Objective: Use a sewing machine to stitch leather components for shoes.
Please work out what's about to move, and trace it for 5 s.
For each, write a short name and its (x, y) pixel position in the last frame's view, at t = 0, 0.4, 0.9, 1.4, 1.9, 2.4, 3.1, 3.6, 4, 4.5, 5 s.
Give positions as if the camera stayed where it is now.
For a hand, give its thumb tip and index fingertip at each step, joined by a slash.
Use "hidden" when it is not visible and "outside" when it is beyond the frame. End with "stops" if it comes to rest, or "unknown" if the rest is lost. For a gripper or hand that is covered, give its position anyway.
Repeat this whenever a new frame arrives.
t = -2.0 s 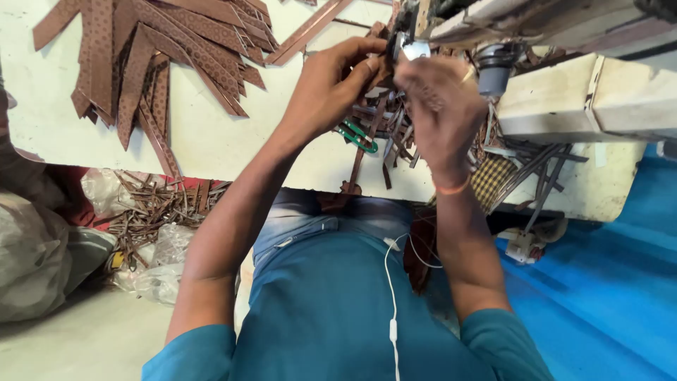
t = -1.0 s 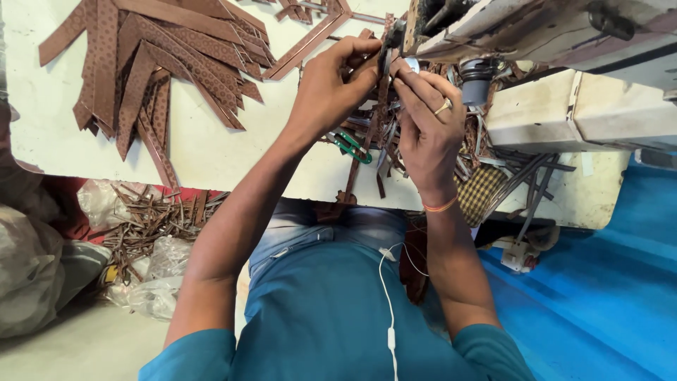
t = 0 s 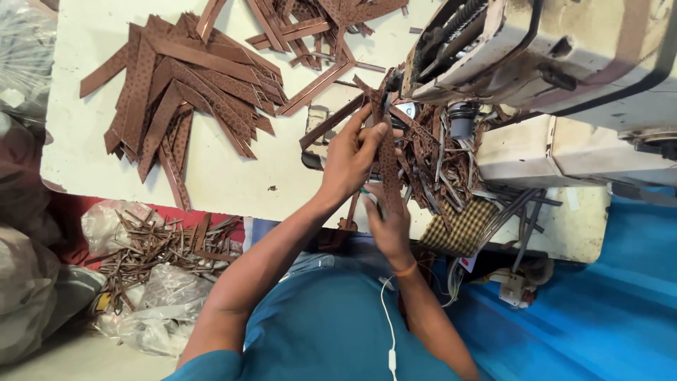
green thread snips: (365, 192) (343, 169) (370, 180) (366, 142) (344, 165) (345, 172) (347, 183) stops
brown V-shaped leather strap: (386, 148) (388, 141) (388, 141) (388, 141) (388, 141) (372, 108) (369, 85) (372, 75) (358, 50) (338, 85) (338, 85)
brown V-shaped leather strap: (329, 123) (347, 105) (326, 107) (333, 119) hidden hidden hidden hidden hidden hidden hidden
left hand: (381, 129)/(374, 102) (360, 112)/(354, 90) (333, 119)/(343, 101) (323, 121)/(326, 113) (376, 58)/(372, 43) (376, 150)/(372, 122) (371, 129)/(372, 104) (377, 96)/(382, 112) (361, 63)/(365, 80) (332, 178)/(335, 176) (345, 182)/(345, 180)
right hand: (365, 200)/(370, 186) (344, 177)/(349, 163) (377, 181)/(364, 175) (377, 148)/(355, 156) (349, 181)/(341, 183) (345, 188)/(341, 188) (361, 194)/(366, 179) unknown

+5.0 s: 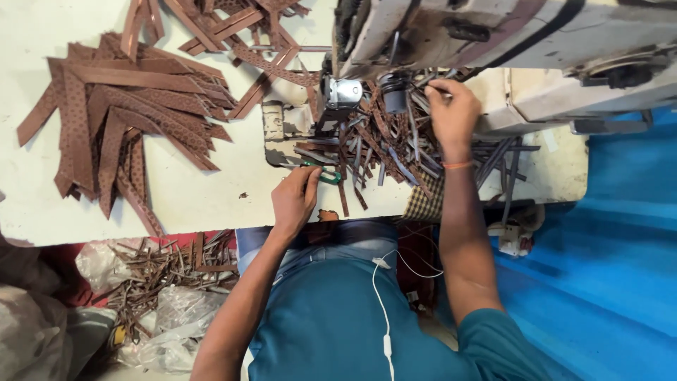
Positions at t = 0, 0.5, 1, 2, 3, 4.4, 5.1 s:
brown V-shaped leather strap: hidden hidden hidden hidden (85, 99) (346, 183) (350, 210)
thin grey piping strip: hidden hidden (429, 95) (372, 161) (343, 174) (334, 193) (342, 186)
left hand: (318, 172)/(318, 170) (320, 173)/(320, 171) (321, 171)/(321, 170) (366, 169)/(373, 169) (78, 96)/(57, 87) (324, 176)/(325, 165) (345, 214)/(345, 197)
right hand: (429, 88)/(433, 83) (437, 76)/(442, 73) (435, 104)/(442, 92) (379, 207)/(378, 200) (344, 192)/(340, 188) (348, 220)/(341, 211) (350, 198)/(348, 192)

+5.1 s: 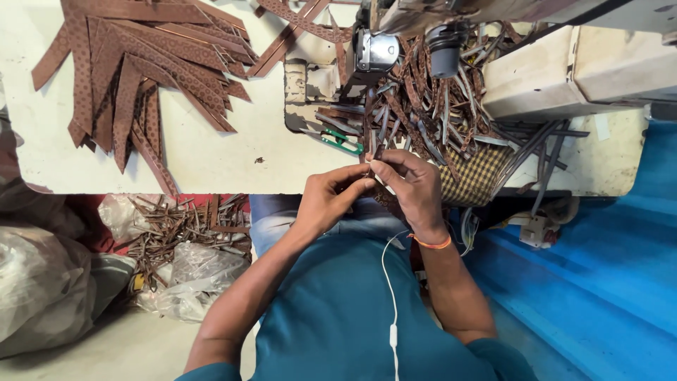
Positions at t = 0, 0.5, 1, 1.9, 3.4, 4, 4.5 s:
brown V-shaped leather strap: (374, 180) (373, 178) (373, 187) (358, 159) (352, 62) (362, 61) (362, 92)
left hand: (369, 184)/(370, 167) (368, 189)/(368, 179) (362, 186)/(355, 181) (355, 159)/(341, 142) (344, 50)/(351, 42) (360, 55)/(351, 33) (353, 71)/(356, 47)
right hand: (377, 168)/(374, 161) (376, 169)/(380, 159) (371, 163)/(383, 151) (367, 174)/(369, 158) (384, 70)/(382, 52) (390, 82)/(377, 60) (406, 92)/(399, 71)

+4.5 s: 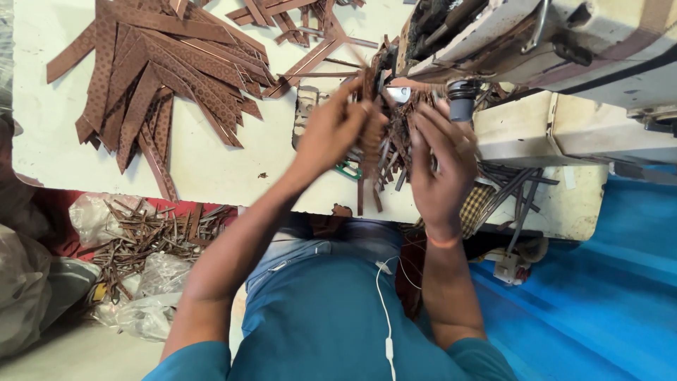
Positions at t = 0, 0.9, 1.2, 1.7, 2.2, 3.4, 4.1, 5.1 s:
green thread snips: (348, 169) (362, 156) (364, 150) (355, 130) (335, 163) (331, 158) (341, 185) (343, 177)
brown V-shaped leather strap: (315, 75) (306, 88) (306, 94) (300, 95) hidden hidden hidden hidden
brown V-shaped leather strap: (371, 127) (389, 119) (389, 119) (389, 119) (389, 119) (389, 119) (359, 88) (365, 66)
left hand: (366, 108)/(368, 86) (335, 99)/(337, 94) (328, 97)/(334, 96) (319, 93)/(330, 93) outside unknown
right hand: (417, 133)/(413, 116) (372, 164)/(361, 164) (370, 151)/(347, 156) (365, 127)/(345, 147) (339, 172)/(342, 160) (329, 166)/(339, 152) (326, 184)/(335, 176) (527, 164)/(536, 161)

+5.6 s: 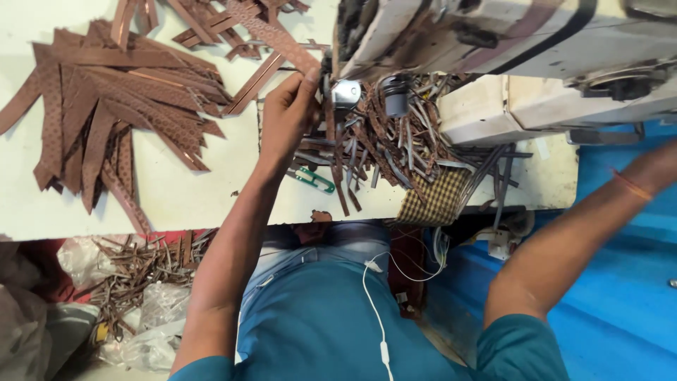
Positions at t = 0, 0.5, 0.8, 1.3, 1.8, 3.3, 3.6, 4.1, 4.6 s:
brown V-shaped leather strap: (296, 55) (285, 59) (260, 59) stops
brown V-shaped leather strap: hidden hidden hidden hidden hidden (323, 185) (321, 175) (323, 160) (332, 193)
thin grey piping strip: hidden hidden hidden hidden (295, 163) (310, 152) (306, 154) (309, 172) (323, 162)
left hand: (312, 75)/(316, 101) (292, 76)/(303, 94) (270, 155)/(274, 152) (292, 162)/(292, 157) (291, 147)/(295, 148) (305, 175)/(309, 163) (307, 166)/(305, 157) (305, 153)/(303, 145) (320, 191)/(328, 181)

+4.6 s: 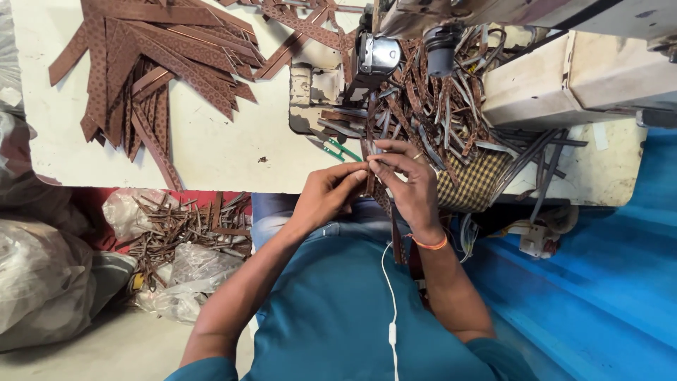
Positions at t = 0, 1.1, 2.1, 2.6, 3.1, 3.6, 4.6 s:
brown V-shaped leather strap: (374, 180) (374, 188) (369, 161) (363, 135) (370, 76) (371, 76) (362, 63)
left hand: (363, 176)/(371, 167) (366, 187)/(368, 174) (362, 169)/(353, 160) (362, 144)/(350, 121) (365, 69)/(357, 53) (369, 67)/(356, 58) (357, 51)/(363, 44)
right hand: (375, 164)/(374, 155) (379, 167)/(384, 149) (373, 172)/(380, 145) (363, 170)/(369, 131) (368, 95)/(379, 45) (372, 97)/(378, 54) (376, 74)/(376, 62)

